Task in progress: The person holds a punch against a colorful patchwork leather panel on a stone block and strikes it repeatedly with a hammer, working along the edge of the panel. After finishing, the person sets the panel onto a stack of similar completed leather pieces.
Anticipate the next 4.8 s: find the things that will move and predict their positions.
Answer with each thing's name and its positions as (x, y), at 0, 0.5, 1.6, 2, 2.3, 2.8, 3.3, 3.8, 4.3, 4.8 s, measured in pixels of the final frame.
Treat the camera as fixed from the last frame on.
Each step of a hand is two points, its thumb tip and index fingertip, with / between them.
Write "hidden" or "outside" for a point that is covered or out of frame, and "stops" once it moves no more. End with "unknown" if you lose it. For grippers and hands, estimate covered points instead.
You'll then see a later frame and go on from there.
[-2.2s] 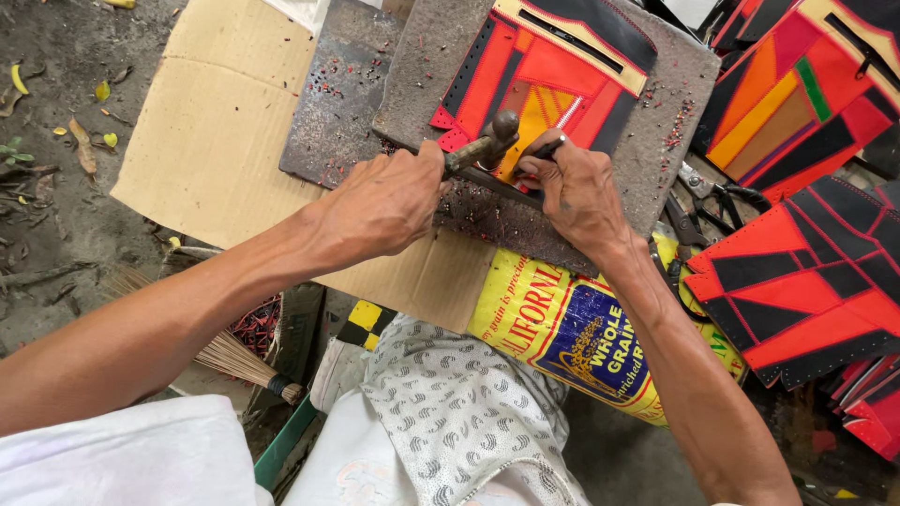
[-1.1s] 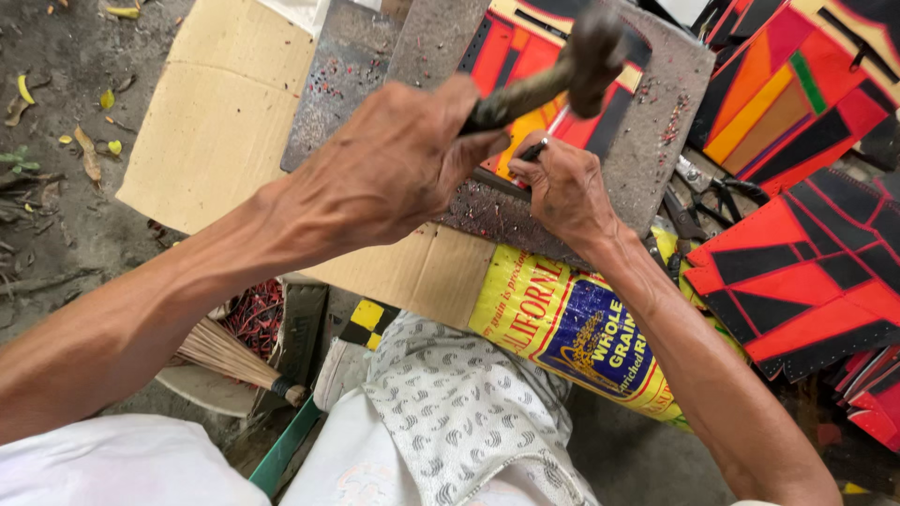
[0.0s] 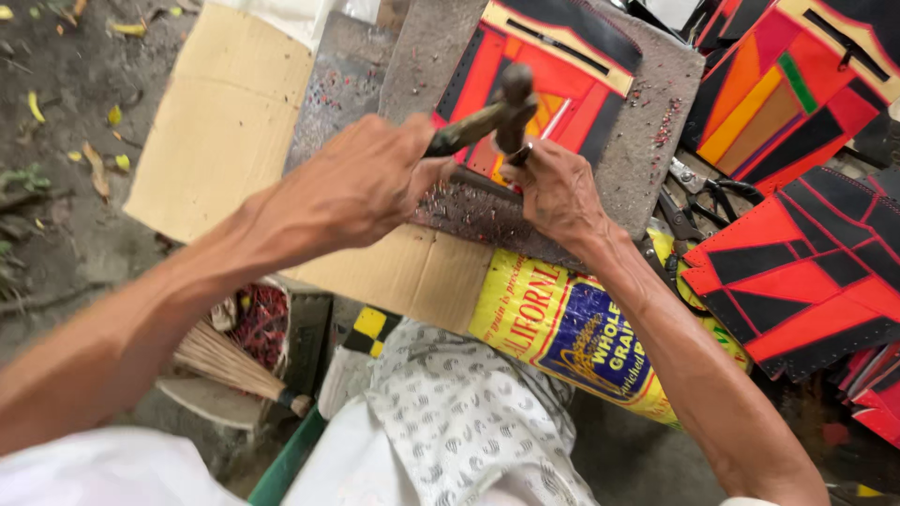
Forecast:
ball-peen hammer: (475, 128) (475, 162) (454, 134) (452, 127) (421, 92) (397, 74) (441, 88) (449, 75) (443, 82) (426, 141)
metal hole punch: (519, 156) (658, 156) (566, 125) (508, 135) (505, 134) (500, 133) (486, 136) (481, 136) (478, 134) (516, 129)
colorful patchwork leather panel: (541, 77) (541, 77) (501, 77) (504, 64) stops
left hand: (445, 170)/(413, 157) (444, 195)/(418, 184) (428, 169)/(400, 162) (432, 157)/(401, 158) (407, 127)/(370, 135) (384, 117)/(338, 125) (426, 134)/(388, 129) (430, 135)/(393, 122) (435, 118)/(408, 113) (410, 176)/(380, 175)
right hand: (513, 166)/(508, 146) (647, 136)/(633, 148) (572, 114)/(561, 124) (491, 138)/(495, 142) (489, 137)/(493, 144) (482, 140)/(491, 141) (469, 143)/(485, 141) (466, 146)/(482, 142) (467, 147)/(476, 135) (504, 120)/(505, 128)

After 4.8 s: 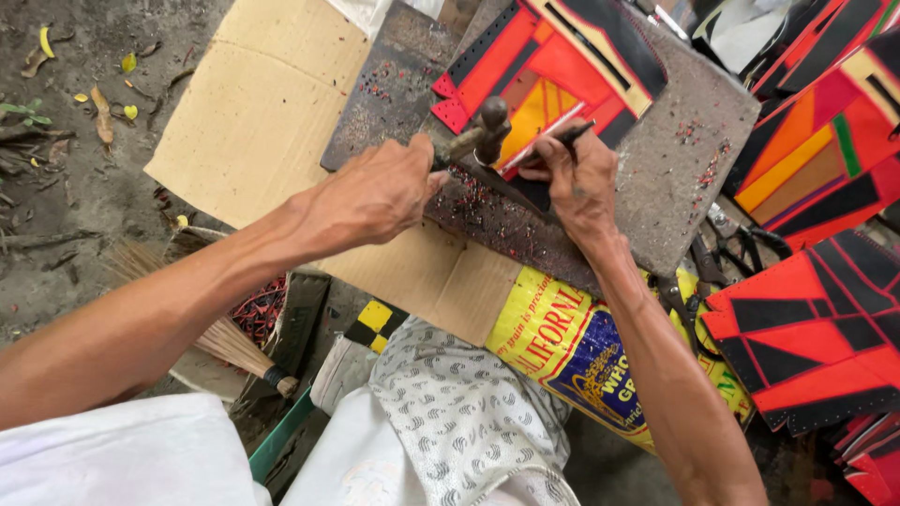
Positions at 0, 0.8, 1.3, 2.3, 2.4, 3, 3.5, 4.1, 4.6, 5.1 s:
ball-peen hammer: (464, 145) (465, 146) (506, 78) (522, 83) (482, 124) (478, 156) (467, 109) (518, 122) (547, 86) (483, 124)
metal hole punch: (554, 145) (545, 151) (527, 151) (522, 151) (518, 159) (552, 160) (550, 158) (536, 160) (529, 156) (534, 152)
left hand: (443, 178)/(411, 172) (445, 179)/(410, 175) (475, 134)/(437, 129) (498, 126)/(472, 108) (459, 168)/(422, 155) (451, 187)/(421, 176) (450, 142)/(412, 138) (499, 157)/(463, 136) (503, 134)/(466, 121) (458, 167)/(441, 142)
right hand: (544, 135)/(542, 143) (527, 152)/(533, 156) (513, 156)/(525, 156) (507, 162)/(516, 143) (508, 166)/(515, 141) (540, 158)/(541, 162) (542, 156)/(535, 160) (517, 164)/(528, 157) (514, 161)/(526, 160) (522, 160)/(527, 152)

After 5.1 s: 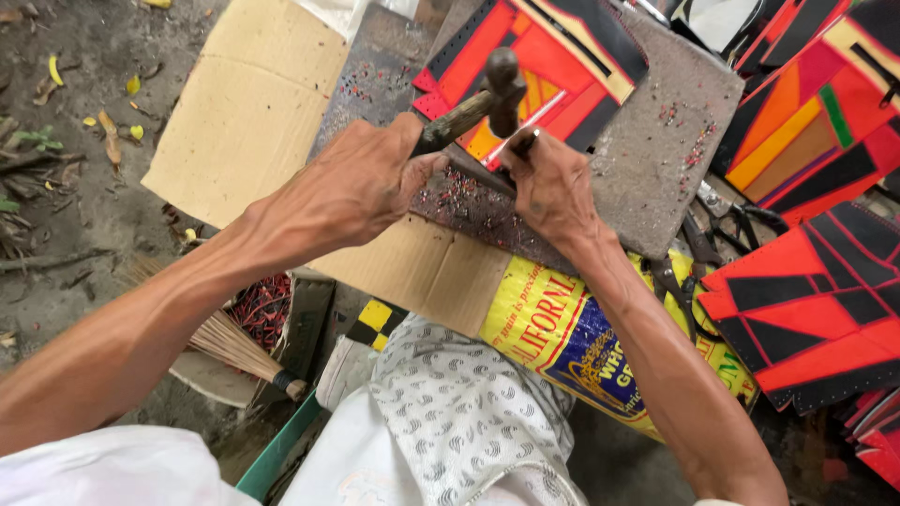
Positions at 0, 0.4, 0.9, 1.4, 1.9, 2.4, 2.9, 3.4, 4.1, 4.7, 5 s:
ball-peen hammer: (464, 117) (472, 156) (471, 136) (463, 132) (462, 135) (462, 135) (520, 102) (547, 15) (463, 133) stops
metal hole punch: (522, 143) (622, 172) (580, 143) (553, 144) (545, 149) (538, 150) (534, 151) (530, 149) (549, 141) (537, 144) (533, 145)
left hand: (441, 160)/(424, 137) (445, 190)/(415, 182) (446, 172)/(416, 164) (439, 168)/(407, 165) (439, 170)/(405, 164) (439, 164)/(408, 159) (490, 140)/(459, 126) (533, 73)/(507, 52) (437, 169)/(406, 165) (435, 170)/(402, 166) (440, 154)/(408, 148)
right hand: (511, 152)/(515, 144) (620, 149)/(608, 162) (572, 135)/(563, 144) (541, 143)/(537, 152) (537, 150)/(535, 154) (522, 152)/(529, 154) (514, 157)/(529, 156) (513, 160)/(527, 161) (535, 136)/(537, 148) (528, 144)/(526, 151) (520, 144)/(519, 153)

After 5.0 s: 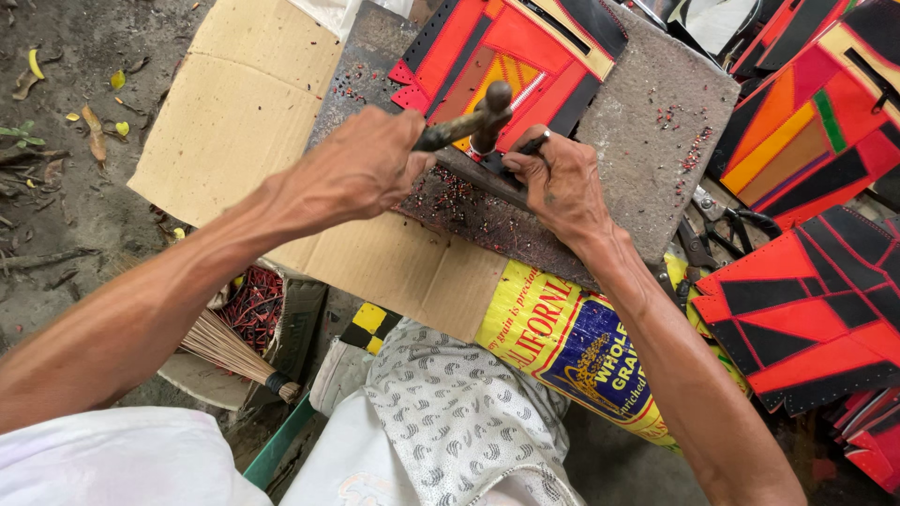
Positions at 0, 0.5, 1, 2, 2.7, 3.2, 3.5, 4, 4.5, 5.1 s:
ball-peen hammer: (458, 129) (524, 83) (544, 53) (449, 138) (446, 139) (452, 122) (522, 43) (494, 111) (473, 103) (422, 144)
metal hole punch: (529, 148) (524, 150) (518, 150) (557, 132) (530, 143) (526, 140) (518, 140) (515, 144) (509, 143) (639, 31)
colorful patchwork leather panel: (516, 55) (516, 55) (516, 55) (515, 55) (515, 57) (515, 57) (515, 57) (515, 57) (515, 57) (515, 74)
left hand: (435, 157)/(402, 151) (485, 125)/(456, 100) (491, 117)/(456, 96) (425, 173)/(395, 168) (422, 176)/(392, 172) (433, 149)/(399, 145) (488, 100)/(453, 85) (481, 120)/(445, 101) (448, 151)/(416, 136) (441, 174)/(442, 176)
right hand: (516, 146)/(514, 155) (507, 151)/(517, 155) (504, 158)/(516, 159) (538, 127)/(540, 139) (531, 142)/(520, 150) (519, 142)/(513, 151) (505, 143)/(511, 147) (504, 144)/(516, 151) (499, 153)/(504, 140) (636, 15)/(638, 17)

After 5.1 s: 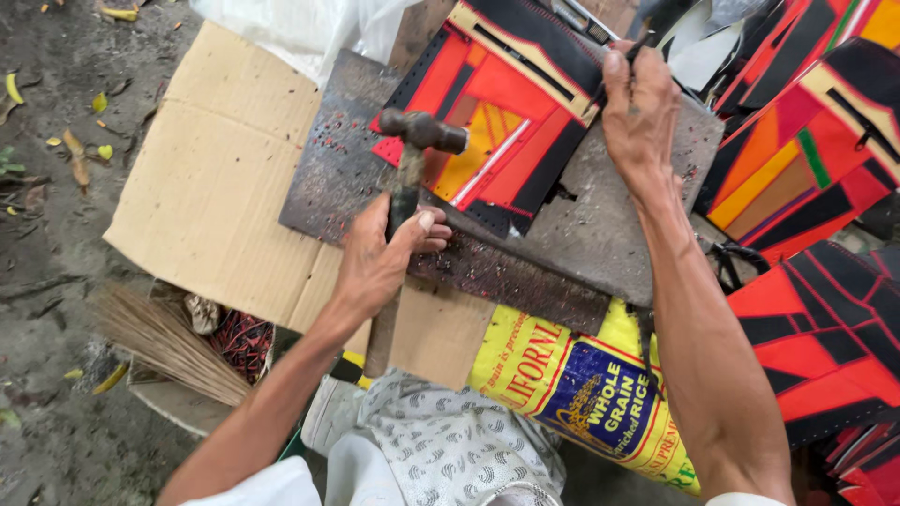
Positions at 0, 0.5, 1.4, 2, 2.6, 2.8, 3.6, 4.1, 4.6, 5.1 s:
ball-peen hammer: (408, 183) (389, 94) (456, 61) (468, 90) (475, 97) (476, 97) (451, 80) (457, 94) (468, 97) (399, 43)
metal hole punch: (623, 66) (644, 208) (571, 181) (524, 173) (516, 165) (661, 241) (657, 300) (660, 310) (485, 154) (473, 154)
colorful patchwork leather panel: (499, 115) (514, 134) (538, 139) (535, 139) (543, 146) (540, 156) (534, 142) stops
left hand: (428, 213)/(429, 213) (413, 123)/(409, 113) (449, 116)/(428, 103) (443, 131)/(426, 121) (449, 137)/(431, 127) (449, 144)/(434, 134) (432, 127)/(409, 117) (440, 137)/(418, 126) (453, 133)/(442, 115) (411, 79)/(385, 64)
right hand: (619, 52)/(621, 51) (646, 186)/(627, 208) (578, 174)/(565, 183) (520, 171)/(510, 169) (519, 151)/(511, 158) (669, 233)/(654, 232) (668, 289)/(653, 299) (656, 297)/(644, 300) (472, 154)/(471, 156) (462, 155)/(467, 156)

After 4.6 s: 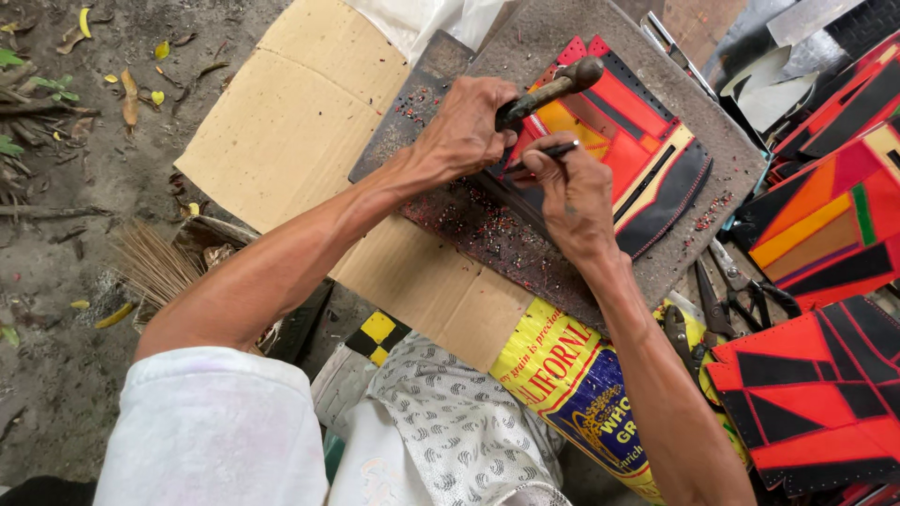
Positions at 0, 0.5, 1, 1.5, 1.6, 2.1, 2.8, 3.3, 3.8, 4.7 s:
ball-peen hammer: (539, 97) (492, 32) (475, 83) (552, 43) (544, 61) (536, 88) (473, 155) (482, 106) (522, 132) (473, 155)
metal hole punch: (543, 155) (530, 153) (526, 147) (523, 147) (525, 145) (519, 147) (545, 160) (545, 155) (529, 157) (550, 154)
left hand: (517, 129)/(510, 110) (495, 68)/(474, 49) (460, 130)/(421, 130) (514, 112)/(477, 101) (518, 124)/(481, 105) (514, 143)/(471, 111) (446, 188)/(415, 182) (453, 148)/(415, 144) (497, 152)/(458, 137) (449, 187)/(419, 173)
right hand: (531, 153)/(528, 155) (520, 152)/(524, 154) (509, 151)/(516, 157) (507, 149)/(517, 154) (508, 145)/(516, 152) (502, 147)/(514, 151) (538, 160)/(532, 169) (534, 156)/(529, 162) (509, 157)/(522, 166) (536, 150)/(538, 162)

